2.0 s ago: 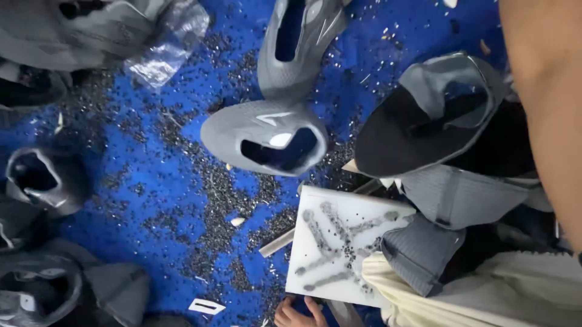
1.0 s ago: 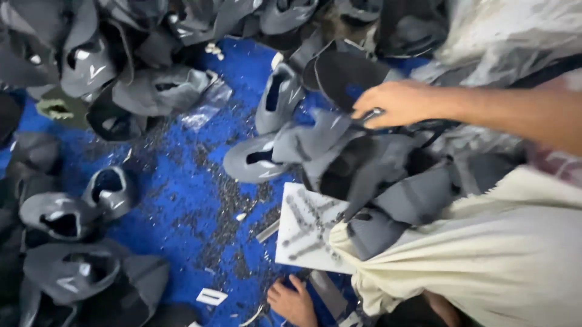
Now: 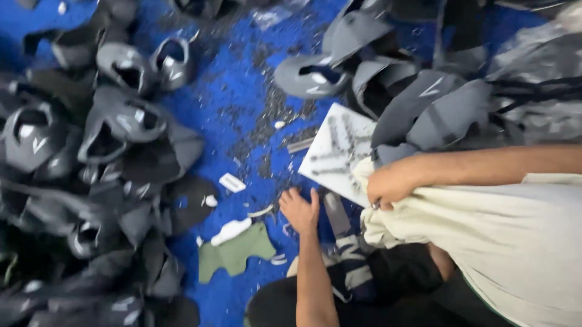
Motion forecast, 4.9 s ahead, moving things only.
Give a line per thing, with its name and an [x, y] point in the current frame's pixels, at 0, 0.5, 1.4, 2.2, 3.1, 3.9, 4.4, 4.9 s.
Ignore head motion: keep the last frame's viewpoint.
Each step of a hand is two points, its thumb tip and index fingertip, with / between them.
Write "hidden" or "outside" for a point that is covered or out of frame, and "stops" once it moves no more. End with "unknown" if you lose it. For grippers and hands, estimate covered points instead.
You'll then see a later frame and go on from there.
metal hole punch: [376, 203] [360, 185] [361, 182] [360, 186] [366, 212] [380, 119] [363, 128] [447, 121]
white square cutting board: [346, 154] [346, 154] [346, 154] [346, 154] [346, 154] [340, 147] [337, 139] [345, 121]
gray shoe upper: [396, 154] [396, 154] [396, 154] [396, 154] [396, 154] [396, 154] [396, 154] [421, 144]
left hand: [314, 190]/[298, 191] [312, 197]/[296, 189] [421, 270]/[395, 235] [420, 275]/[401, 250] [400, 260]/[389, 247] [311, 154]/[294, 140] [315, 158]/[299, 145] [336, 189]/[321, 178]
right hand: [371, 210]/[368, 205] [358, 194]/[358, 205] [368, 188]/[359, 193] [362, 198]/[361, 204] [370, 224]/[369, 231] [371, 129]/[376, 119] [360, 133]/[360, 121] [430, 137]/[431, 126]

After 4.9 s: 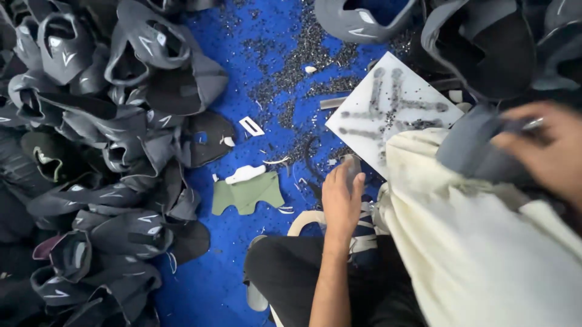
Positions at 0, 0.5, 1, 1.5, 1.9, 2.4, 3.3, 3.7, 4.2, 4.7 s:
metal hole punch: [530, 124] [386, 130] hidden hidden hidden hidden [391, 94] [384, 91] [384, 107] [392, 83]
flat metal bar with cloth-wrapped handle: [360, 218] [360, 218] [360, 218] [360, 218] [360, 218] [360, 218] [360, 218] [354, 206] [346, 198] [286, 176]
gray shoe upper: [482, 147] [330, 148] [364, 161] [380, 116] [388, 49] [384, 95] [387, 84] stops
gray shoe upper with black lining: [477, 47] [477, 47] [480, 29] [521, 19] stops
left hand: [361, 176]/[346, 159] [308, 172]/[313, 155] [335, 171]/[336, 157] [350, 124]/[352, 109] [352, 70]/[367, 48] [374, 157]/[383, 135] [381, 205]/[357, 174] [373, 233]/[341, 203] [382, 175]/[366, 166] [376, 182]/[349, 170]
right hand: [497, 140]/[504, 125] [385, 146]/[370, 130] [414, 38]/[417, 34] [415, 143]/[388, 90] [420, 57]/[395, 23] [413, 144]/[398, 125] [384, 95]/[381, 96] [380, 97]/[379, 98] [385, 108]/[372, 100] [387, 85]/[383, 88]

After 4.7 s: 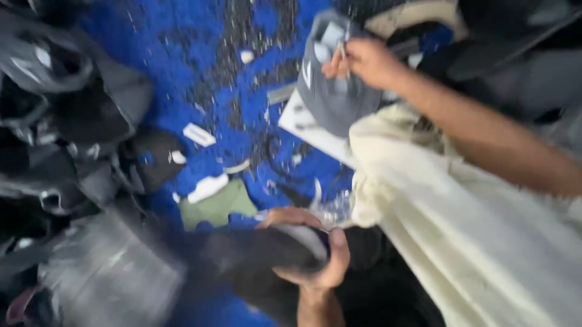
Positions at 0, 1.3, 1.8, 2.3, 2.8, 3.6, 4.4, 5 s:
metal hole punch: [345, 61] [336, 59] [337, 31] [334, 35] [315, 96] [311, 49] [312, 78] [308, 59]
flat metal bar with cloth-wrapped handle: [227, 259] [309, 237] [260, 272] [305, 159] [299, 232] [271, 164] [312, 132] [291, 166]
left hand: [340, 230]/[305, 222] [343, 171]/[320, 172] [333, 196]/[307, 205] [337, 182]/[315, 181] [324, 190]/[319, 191] [328, 183]/[304, 188] [334, 156]/[312, 150] [320, 148]/[305, 150]
right hand: [339, 63]/[336, 69] [334, 60]/[332, 65] [332, 34]/[331, 38] [330, 22]/[323, 29] [318, 97]/[308, 94] [309, 52]/[305, 55] [315, 70]/[304, 70] [309, 57]/[300, 54]

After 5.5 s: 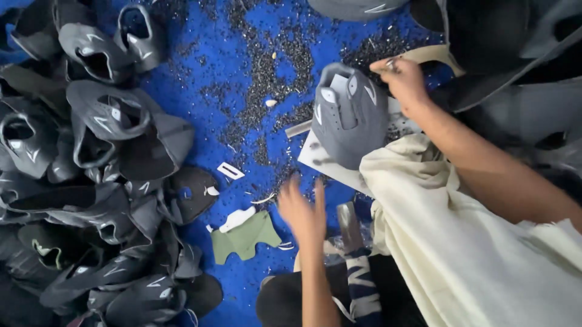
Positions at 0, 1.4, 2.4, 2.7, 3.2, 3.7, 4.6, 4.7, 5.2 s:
metal hole punch: [391, 66] hidden [404, 93] [414, 90] [355, 114] [351, 121] [351, 102] [351, 116] [350, 98]
flat metal bar with cloth-wrapped handle: [356, 262] [356, 262] [356, 262] [356, 262] [356, 262] [326, 213] [301, 277] [314, 264] [295, 271]
white square cutting board: [336, 162] [336, 162] [357, 147] [349, 151] [330, 150] stops
gray shoe upper: [356, 8] [335, 82] [351, 121] [351, 122] [348, 115] stops
left hand: [321, 184]/[297, 177] [312, 111]/[311, 88] [322, 147]/[304, 141] [324, 144]/[308, 143] [367, 243]/[331, 226] [361, 258]/[317, 228] [339, 260]/[299, 255] [343, 224]/[317, 227] [349, 219]/[325, 218]
right hand: [383, 76]/[373, 67] [362, 67]/[339, 50] [412, 95]/[407, 87] [412, 92]/[412, 89] [350, 113]/[347, 114] [351, 123]/[338, 120] [350, 106]/[347, 110] [352, 120]/[340, 117] [346, 103]/[345, 107]

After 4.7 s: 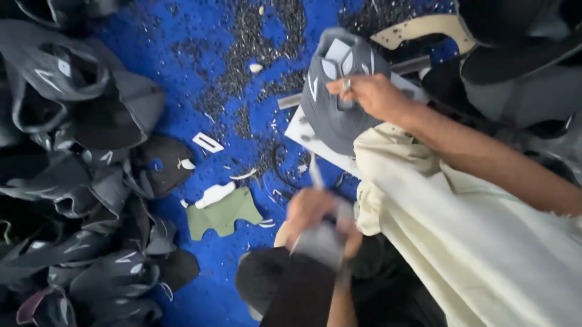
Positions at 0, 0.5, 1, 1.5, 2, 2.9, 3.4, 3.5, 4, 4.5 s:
metal hole punch: [346, 86] [346, 65] [345, 53] [346, 34] [348, 36] [330, 70] [332, 57] [334, 61] [332, 52] [334, 36]
flat metal bar with cloth-wrapped handle: [307, 268] [284, 272] [264, 263] [248, 260] [313, 155] [283, 211] [285, 187] [292, 259] [298, 265] [257, 265]
left hand: [341, 222]/[309, 223] [344, 211]/[318, 209] [347, 204]/[309, 204] [353, 208]/[321, 209] [346, 179]/[324, 176] [347, 208]/[320, 214] [339, 191]/[311, 189] [339, 199]/[308, 201] [335, 210]/[301, 212] [347, 209]/[313, 212]
right hand: [346, 92]/[334, 87] [341, 71]/[339, 75] [337, 56]/[333, 57] [340, 35]/[339, 39] [341, 35]/[338, 37] [324, 71]/[321, 75] [326, 59]/[322, 62] [330, 63]/[327, 63] [324, 54]/[324, 58] [324, 40]/[324, 44]

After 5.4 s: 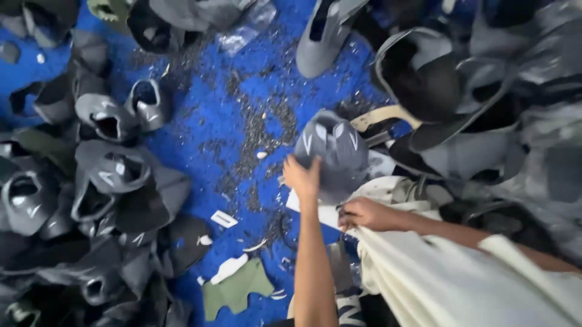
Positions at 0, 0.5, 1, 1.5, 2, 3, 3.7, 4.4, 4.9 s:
metal hole punch: [343, 214] [350, 195] [355, 192] [364, 205] [360, 204] [393, 137] [356, 168] [363, 161] hidden
gray shoe upper with black lining: [416, 74] [416, 74] [416, 74] [416, 74] [416, 74] [338, 125] [326, 186] [324, 136] [329, 139]
left hand: [317, 155]/[295, 153] [333, 260]/[321, 252] [367, 288]/[349, 269] [368, 300]/[345, 273] [358, 282]/[342, 255] [330, 214]/[299, 198] [312, 195]/[303, 184] [328, 182]/[333, 164] [342, 189]/[338, 169]
right hand: [343, 215]/[342, 220] [343, 200]/[346, 207] [352, 190]/[347, 196] [361, 219]/[360, 221] [355, 206]/[359, 213] [393, 139]/[379, 138] [352, 179]/[336, 170] [369, 160]/[348, 146] [375, 167]/[354, 152]

